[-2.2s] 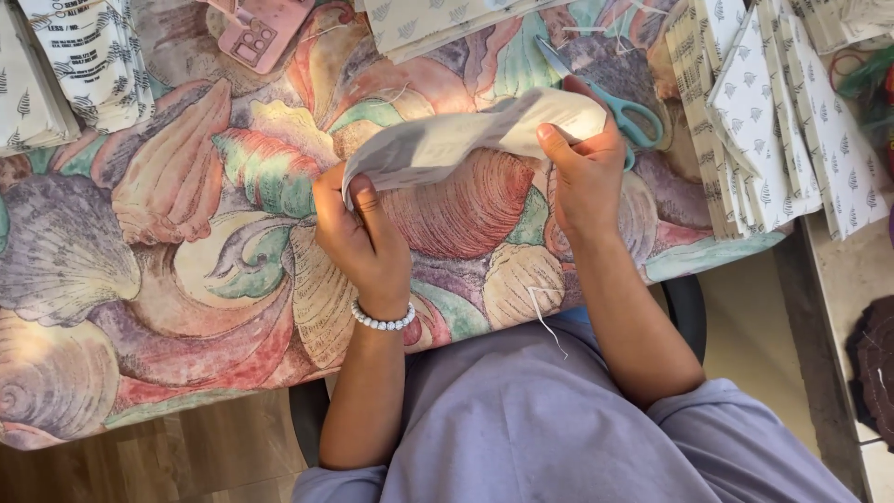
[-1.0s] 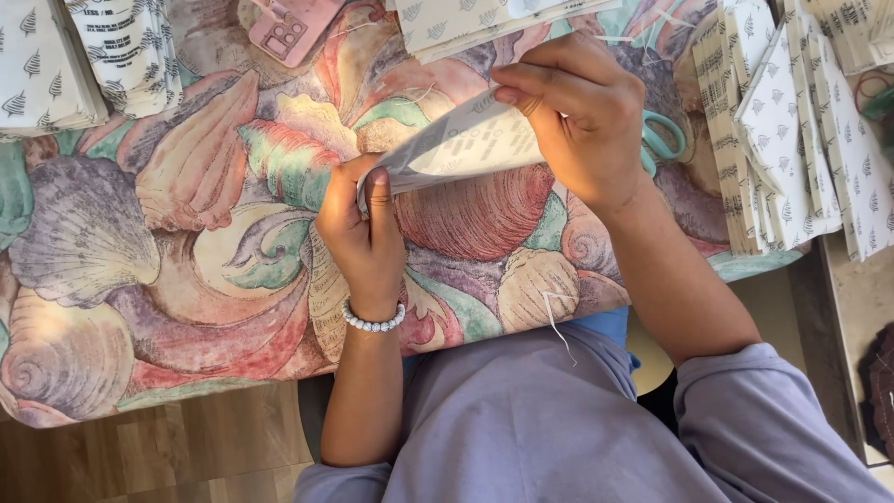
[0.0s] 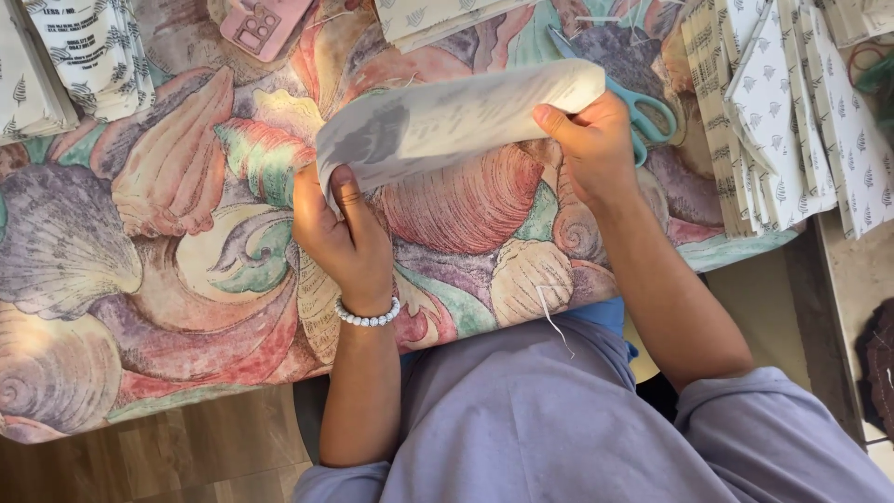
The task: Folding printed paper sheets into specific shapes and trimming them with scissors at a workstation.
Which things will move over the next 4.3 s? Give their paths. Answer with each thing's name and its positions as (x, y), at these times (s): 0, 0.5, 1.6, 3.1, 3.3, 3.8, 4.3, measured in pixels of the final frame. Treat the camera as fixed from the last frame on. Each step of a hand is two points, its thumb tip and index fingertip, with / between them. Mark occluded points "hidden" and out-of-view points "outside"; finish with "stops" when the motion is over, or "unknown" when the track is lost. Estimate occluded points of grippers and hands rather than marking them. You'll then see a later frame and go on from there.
white printed paper sheet: (461, 120) (454, 124) (488, 231) (478, 233) (476, 233) (486, 222) (502, 213)
left hand: (336, 172)/(338, 160) (340, 174)/(347, 161) (392, 230)/(341, 192) (393, 172)/(385, 175) (370, 171)/(366, 177) (403, 183)/(416, 152) (408, 199)/(417, 153)
right hand: (534, 111)/(533, 84) (545, 91)/(597, 30) (454, 136)/(458, 151) (452, 161)/(432, 163) (452, 162)/(432, 163) (457, 158)/(453, 168) (595, 127)/(565, 146)

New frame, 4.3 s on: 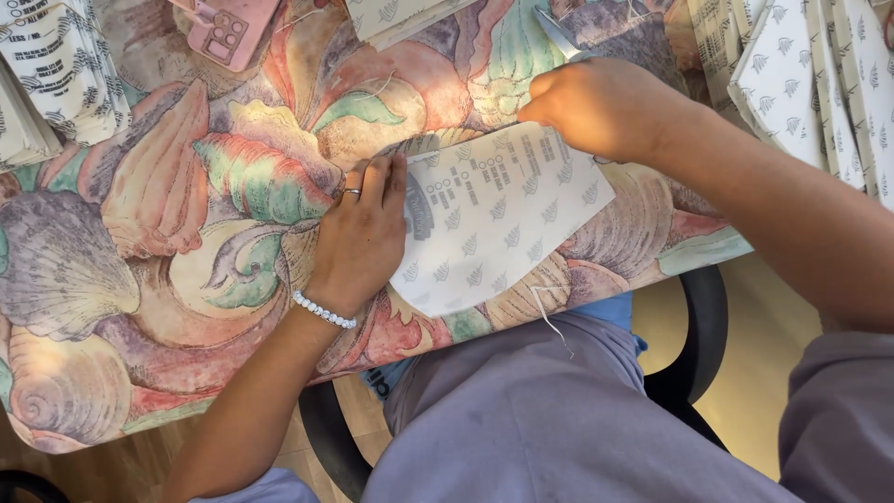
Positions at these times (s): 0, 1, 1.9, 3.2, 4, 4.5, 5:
white printed paper sheet: (492, 212) (481, 226) (484, 220) (468, 221) (472, 211) (496, 230) (495, 115)
left hand: (392, 203)/(398, 155) (383, 206)/(407, 153) (410, 202)/(431, 151) (387, 201)/(408, 154) (391, 203)/(404, 163) (495, 183)/(487, 131) (430, 154)/(406, 159)
right hand: (589, 114)/(558, 135) (567, 142)/(478, 139) (563, 138)/(541, 129) (545, 148)/(514, 135) (559, 153)/(546, 135) (588, 147)/(569, 128) (537, 169)/(593, 39)

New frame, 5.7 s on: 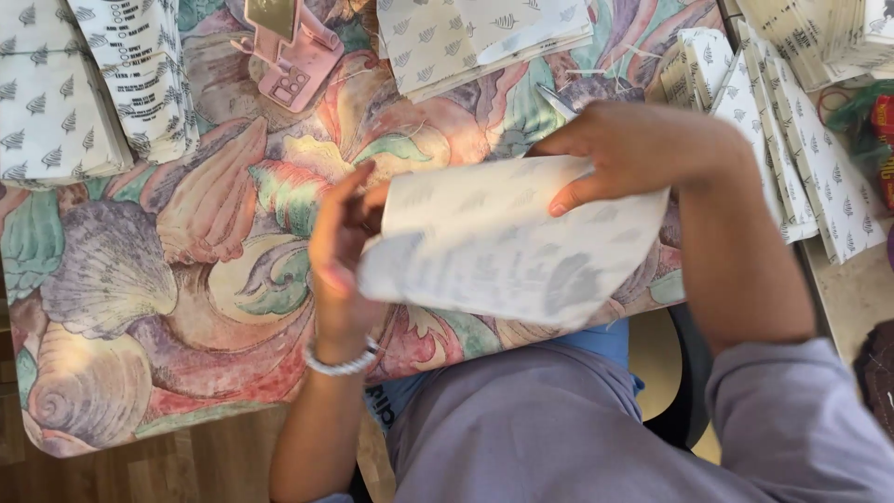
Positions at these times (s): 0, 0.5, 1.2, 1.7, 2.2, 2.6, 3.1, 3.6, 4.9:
white printed paper sheet: (510, 240) (517, 214) (505, 194) (520, 202) (528, 207) (523, 206) stops
left hand: (345, 270)/(385, 178) (390, 188)/(405, 186) (391, 219)/(395, 212) (413, 251)/(425, 243) (438, 276)/(445, 269) (440, 276)/(443, 271) (437, 284)/(446, 273) (436, 281)/(450, 264) (438, 275)/(442, 266)
right hand: (550, 210)/(550, 181) (530, 160)/(529, 175) (461, 284)/(453, 270) (467, 298)/(455, 282) (476, 291)/(464, 285) (483, 256)/(481, 258) (505, 249)/(506, 249) (525, 241)/(525, 240) (511, 245)/(511, 246)

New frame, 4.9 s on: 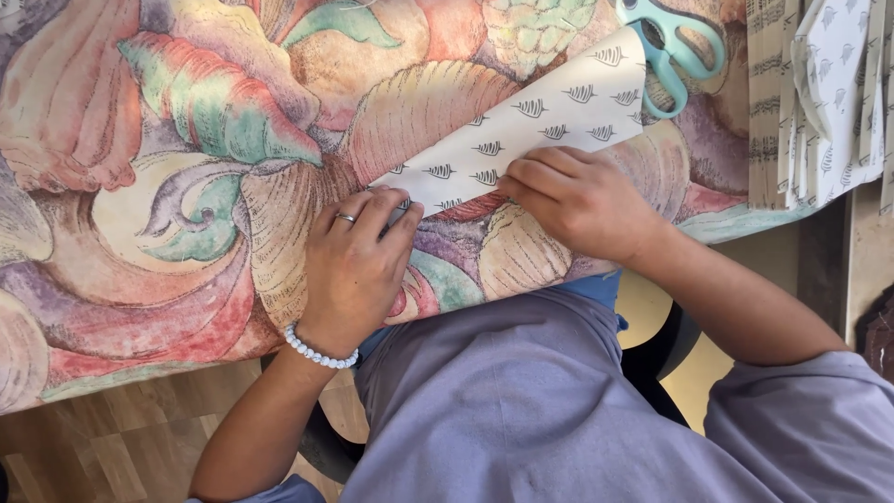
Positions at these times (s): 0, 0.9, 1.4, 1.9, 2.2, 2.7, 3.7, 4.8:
white printed paper sheet: (528, 129) (527, 135) (524, 133) (529, 114) (500, 139) (515, 132) (522, 126) (524, 126)
teal-handled scissors: (657, 31) (657, 31) (657, 31) (657, 31) (657, 31) (657, 31) (657, 31) (663, 12)
left hand: (414, 221)/(419, 208) (405, 225)/(416, 214) (410, 224)/(425, 208) (417, 222)/(422, 213) (409, 223)/(424, 214) (425, 227)/(479, 191) (449, 200)/(457, 194) (450, 192)/(455, 139)
right hand: (511, 186)/(511, 185) (510, 192)/(511, 189) (540, 179)/(539, 179) (470, 168)/(448, 150) (545, 94)/(514, 97) (557, 137)/(570, 149) (589, 162)/(582, 159) (580, 66)/(599, 19)

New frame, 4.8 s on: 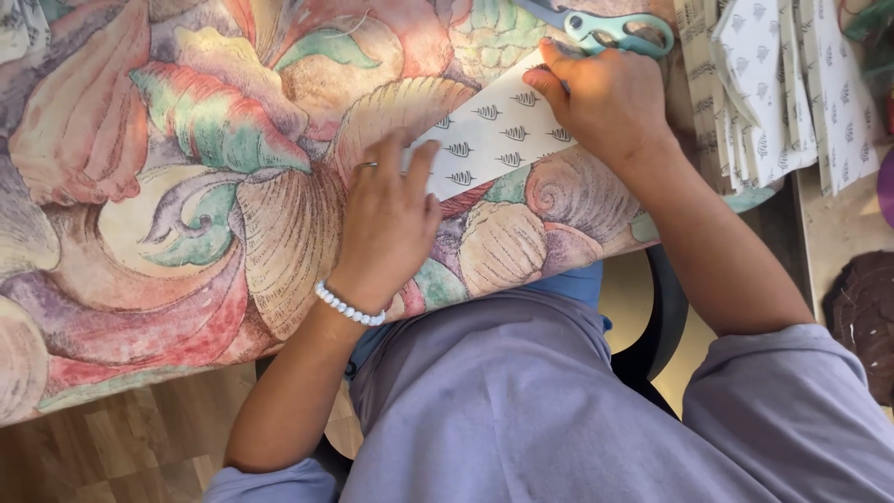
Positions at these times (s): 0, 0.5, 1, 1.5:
white printed paper sheet: (492, 133) (484, 162) (478, 236) (539, 231)
left hand: (429, 194)/(430, 144) (418, 183)/(403, 193) (354, 258)/(363, 265) (431, 210)/(438, 221)
right hand: (537, 79)/(551, 41) (486, 128)/(494, 71) (583, 179)/(601, 153) (664, 177)/(647, 213)

